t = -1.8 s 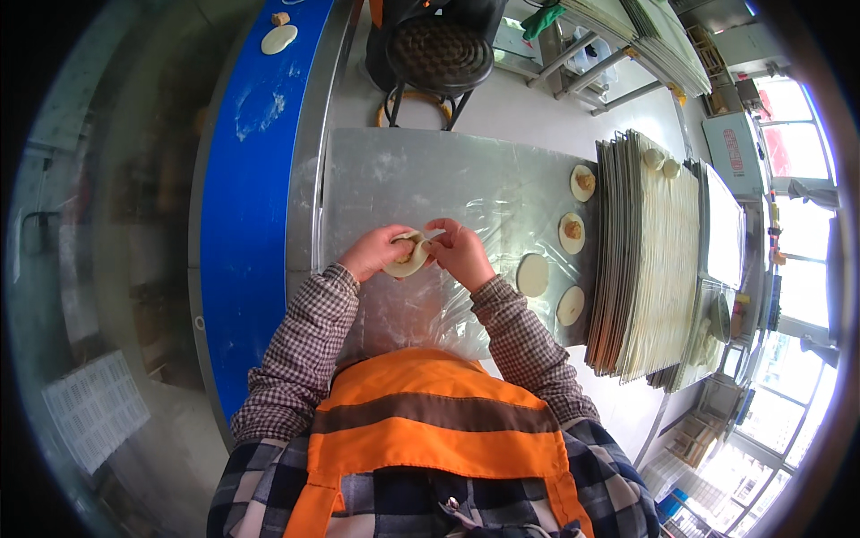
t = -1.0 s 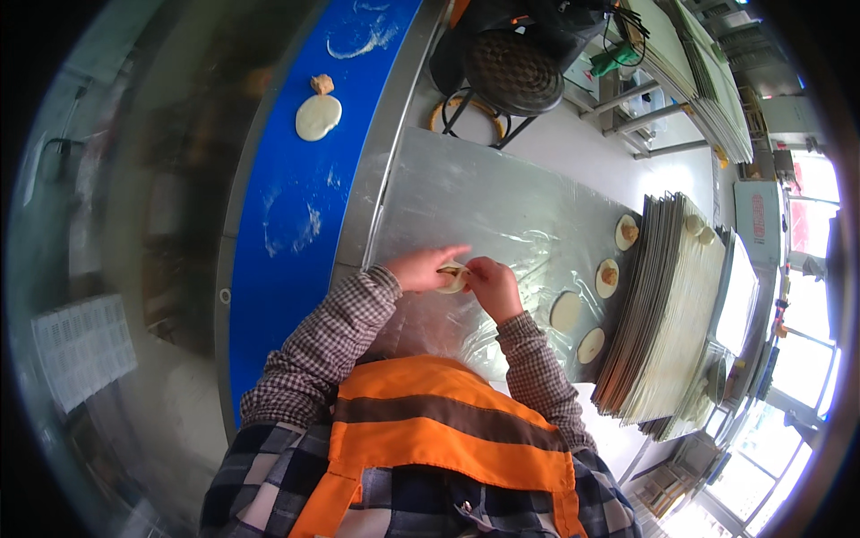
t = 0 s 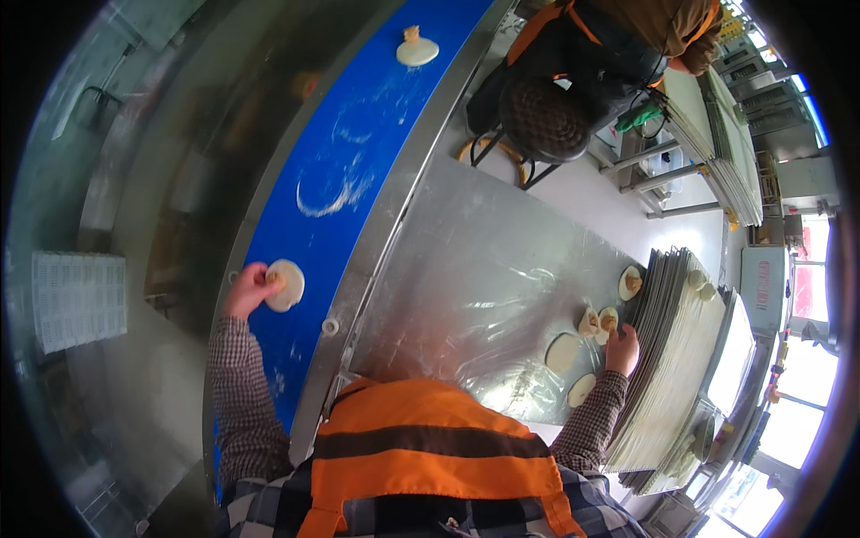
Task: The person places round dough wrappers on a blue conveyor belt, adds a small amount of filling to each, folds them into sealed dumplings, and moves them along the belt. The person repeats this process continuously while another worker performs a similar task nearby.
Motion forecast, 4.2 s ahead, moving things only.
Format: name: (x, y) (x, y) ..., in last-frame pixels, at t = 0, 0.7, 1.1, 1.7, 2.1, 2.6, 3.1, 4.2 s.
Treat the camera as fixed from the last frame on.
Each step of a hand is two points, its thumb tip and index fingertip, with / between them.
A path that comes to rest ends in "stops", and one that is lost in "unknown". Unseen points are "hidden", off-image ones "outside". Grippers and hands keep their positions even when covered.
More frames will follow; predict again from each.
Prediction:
dough wrapper with filling: (282, 285) (252, 393) (272, 378) (385, 340) (543, 305) (541, 293) stops
dough wrapper with filling: (417, 51) (378, 126) (335, 193) (406, 244) (593, 282) hidden hidden (602, 282)
dough wrapper with filling: hidden hidden hidden (581, 110) (581, 110) (385, 115) (289, 157) (343, 319)
dough wrapper with filling: hidden hidden hidden (560, 38) (560, 38) (560, 38) (360, 73) (421, 227)
left hand: (279, 285)/(266, 267) (273, 410)/(254, 396) (279, 389)/(261, 365) (353, 326)/(366, 321) (536, 310)/(538, 302) (359, 120)/(338, 111) (333, 218)/(324, 198) (318, 320)/(317, 303)
right hand: (610, 324)/(619, 318) (365, 115)/(357, 104) (318, 193)/(335, 173) (407, 243)/(416, 221) (600, 282)/(604, 275) (584, 266)/(586, 256) (413, 78)/(393, 65) (384, 233)/(391, 207)

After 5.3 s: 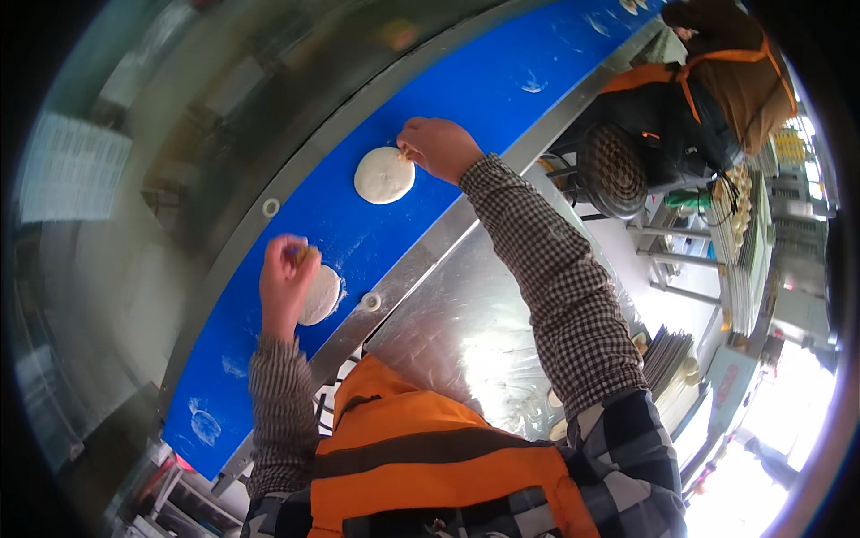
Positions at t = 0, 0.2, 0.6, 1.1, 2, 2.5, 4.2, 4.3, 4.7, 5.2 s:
dough wrapper with filling: (314, 293) (275, 320) (231, 378) (218, 427) (488, 403) (571, 371) (551, 369) stops
dough wrapper with filling: (384, 175) (372, 203) (318, 263) (254, 340) (517, 352) (573, 360) stops
dough wrapper with filling: hidden hidden hidden hidden (681, 213) (681, 213) (308, 304) (329, 301) (536, 243) (545, 236)
dough wrapper with filling: hidden hidden hidden hidden hidden (612, 78) (368, 192) (399, 196) (597, 292) (592, 299)
left hand: (314, 262)/(303, 245) (307, 326)/(293, 306) (268, 373)/(248, 356) (230, 422)/(233, 409) (441, 382)/(447, 362) (545, 383)/(556, 375) (303, 307)/(286, 276) (311, 307)/(309, 280) (508, 235)/(510, 221) (533, 236)/(535, 211)
right hand: (409, 159)/(406, 144) (380, 189)/(378, 173) (306, 268)/(305, 256) (252, 352)/(250, 333) (519, 361)/(531, 340) (577, 366)/(590, 358) (362, 200)/(369, 156) (382, 209)/(404, 161) (594, 285)/(600, 282) (591, 301)/(602, 298)

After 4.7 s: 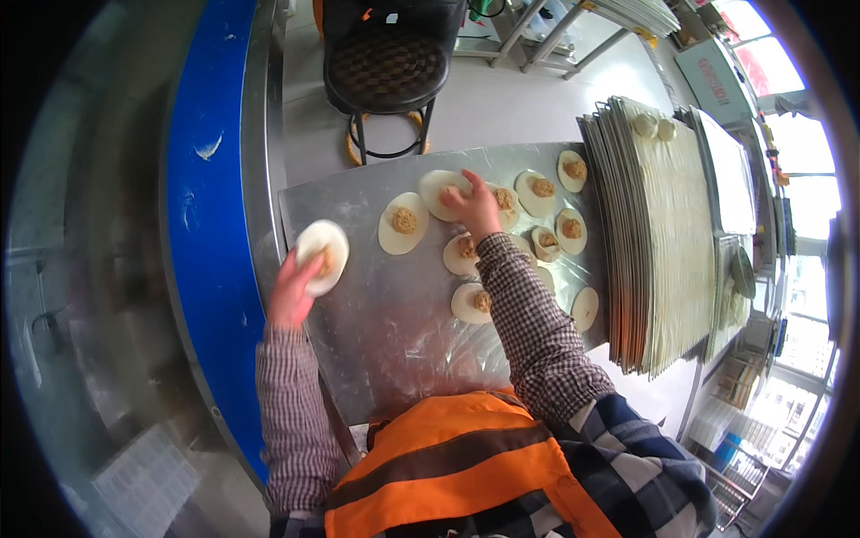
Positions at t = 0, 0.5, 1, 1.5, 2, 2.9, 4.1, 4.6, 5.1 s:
dough wrapper with filling: (321, 256) (350, 216) (345, 217) (359, 217) (344, 284) (353, 292) (361, 291) (344, 292) (350, 304)
left hand: (317, 261)/(316, 244) (355, 219)/(333, 203) (328, 237)/(307, 226) (369, 232)/(348, 212) (350, 293)/(359, 264) (361, 296)/(363, 272) (367, 287)/(370, 277) (345, 280)/(357, 274) (352, 292)/(360, 280)
right hand: (438, 190)/(453, 172) (457, 202)/(472, 180) (524, 282)/(525, 268) (471, 296)/(471, 283) (366, 259)/(366, 251) (368, 277)/(367, 268) (372, 284)/(373, 278) (364, 287)/(366, 281) (360, 294)/(363, 286)

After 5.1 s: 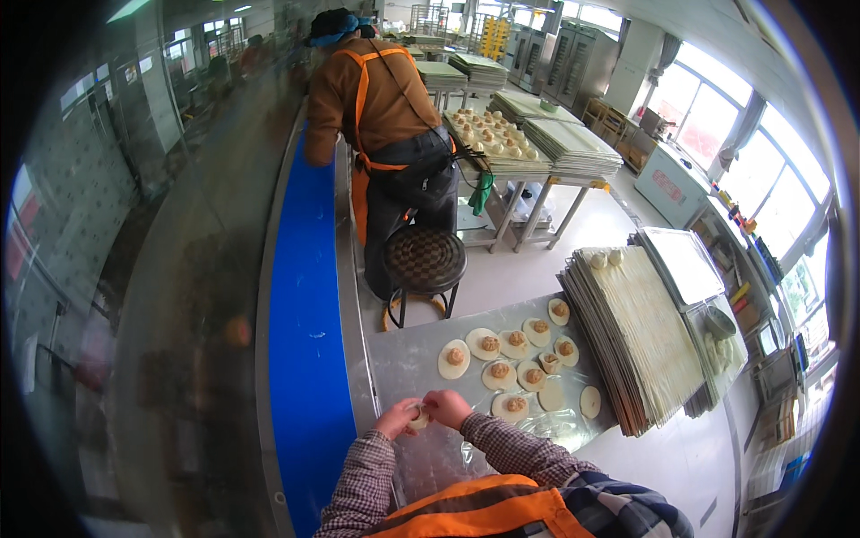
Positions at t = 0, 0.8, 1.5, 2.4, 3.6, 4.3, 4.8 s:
dough wrapper with filling: (417, 416) (412, 407) (411, 404) (409, 413) (413, 421) (428, 438) (609, 301)
left hand: (417, 408)/(421, 403) (396, 389)/(415, 398) (393, 384)/(418, 396) (398, 386)/(417, 403) (409, 390)/(427, 409) (420, 405)/(438, 422) (511, 337)/(519, 339)
right hand: (424, 408)/(425, 404) (424, 404)/(423, 400) (425, 400)/(423, 395) (423, 408)/(420, 401) (420, 419)/(417, 411) (433, 428)/(436, 423) (598, 317)/(606, 300)

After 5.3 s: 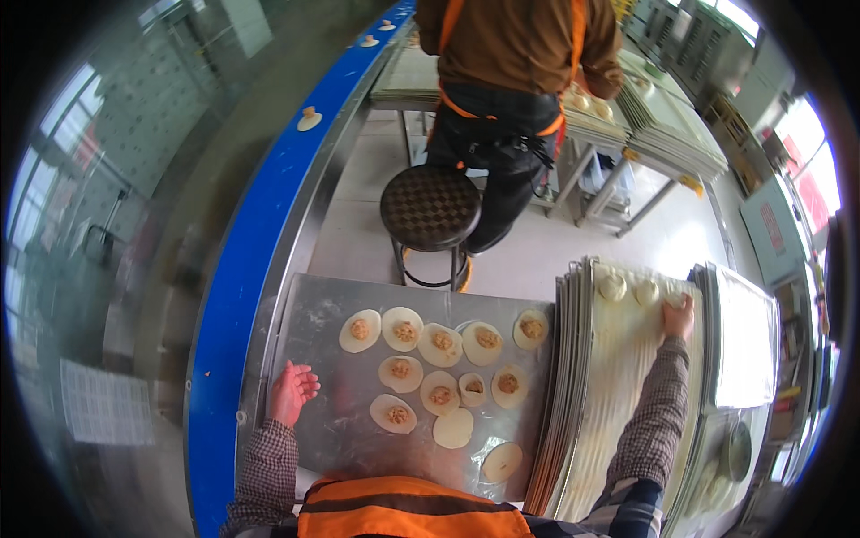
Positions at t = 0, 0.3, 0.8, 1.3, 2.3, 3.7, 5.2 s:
dough wrapper with filling: (309, 120) (309, 120) (309, 120) (245, 227) (225, 349) (345, 382) (345, 382)
dough wrapper with filling: (370, 42) (370, 42) (370, 42) (370, 42) (370, 42) (240, 265) (208, 390)
dough wrapper with filling: (387, 26) (387, 26) (387, 26) (387, 26) (387, 26) (387, 26) (271, 336)
left hand: (287, 362)/(308, 371) (257, 304)/(270, 313) (266, 209)/(262, 213) (271, 220)/(272, 214) (248, 371)/(249, 350) (253, 281)/(251, 262) (202, 388)/(217, 385)
right hand: (667, 302)/(686, 290) (690, 319)/(706, 305) (616, 517)/(615, 513) outside (312, 390)/(316, 372) (324, 241)/(323, 235) (262, 342)/(273, 326)

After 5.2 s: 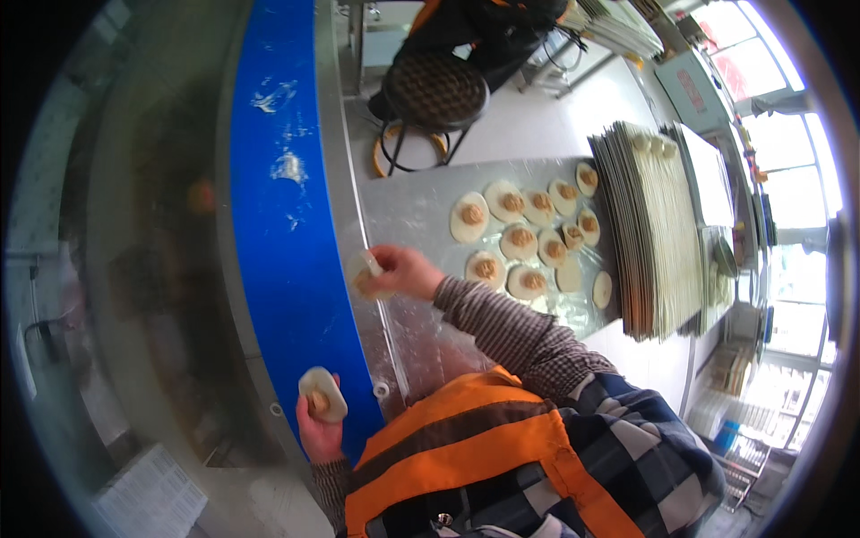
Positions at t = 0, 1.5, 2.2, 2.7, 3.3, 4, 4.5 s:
dough wrapper with filling: (322, 395) (436, 279) (436, 279) (437, 277) (443, 278) (487, 304) (508, 318)
dough wrapper with filling: (368, 274) (425, 219) stops
left hand: (303, 400)/(314, 382) (402, 255)/(395, 245) (414, 273)/(404, 257) (431, 282)/(414, 266) (446, 287)/(430, 272) (476, 298)/(466, 275) (489, 299)/(481, 284)
right hand: (370, 287)/(364, 261) (387, 175)/(379, 167) (448, 253)/(445, 244) (455, 256)/(451, 247) (476, 261)/(474, 251) (493, 283)/(491, 274) (512, 299)/(512, 291)

